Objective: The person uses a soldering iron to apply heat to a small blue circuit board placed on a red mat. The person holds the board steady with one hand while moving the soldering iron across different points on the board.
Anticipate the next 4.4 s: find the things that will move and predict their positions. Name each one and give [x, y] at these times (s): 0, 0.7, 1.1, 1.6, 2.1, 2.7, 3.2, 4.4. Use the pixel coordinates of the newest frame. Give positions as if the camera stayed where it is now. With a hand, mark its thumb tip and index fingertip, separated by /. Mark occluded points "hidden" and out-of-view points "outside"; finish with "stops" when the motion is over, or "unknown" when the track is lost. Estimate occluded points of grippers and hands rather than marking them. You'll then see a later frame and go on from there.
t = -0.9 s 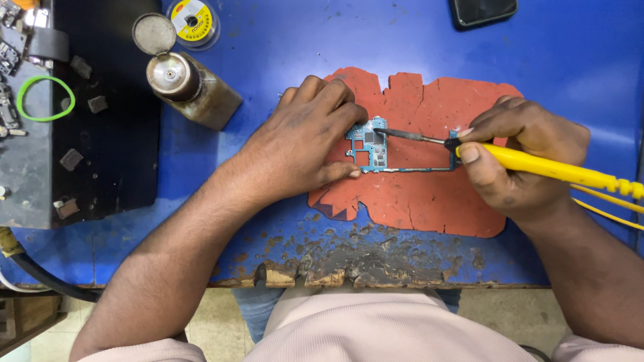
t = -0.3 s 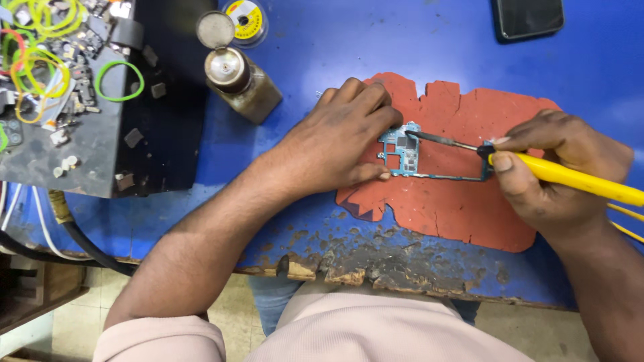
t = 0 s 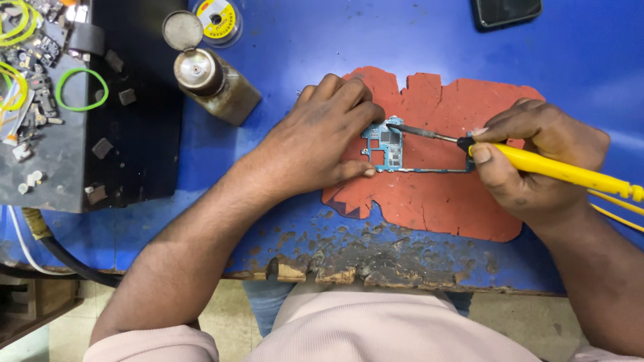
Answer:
yellow soldering iron: [523, 160] [527, 156] [528, 160] [525, 162] [520, 161] [513, 157] [512, 159] [499, 146]
left hand: [367, 177]/[378, 117] [369, 177]/[381, 117] [369, 176]/[381, 115] [368, 174]/[379, 116] [369, 178]/[368, 119] [368, 175]/[372, 114] [369, 176]/[369, 116] [362, 173]/[364, 109]
right hand: [476, 141]/[493, 135] [481, 139]/[495, 132] [479, 139]/[494, 133] [479, 140]/[494, 134] [471, 143]/[489, 135] [466, 140]/[485, 130] [462, 142]/[478, 132] [467, 138]/[473, 134]

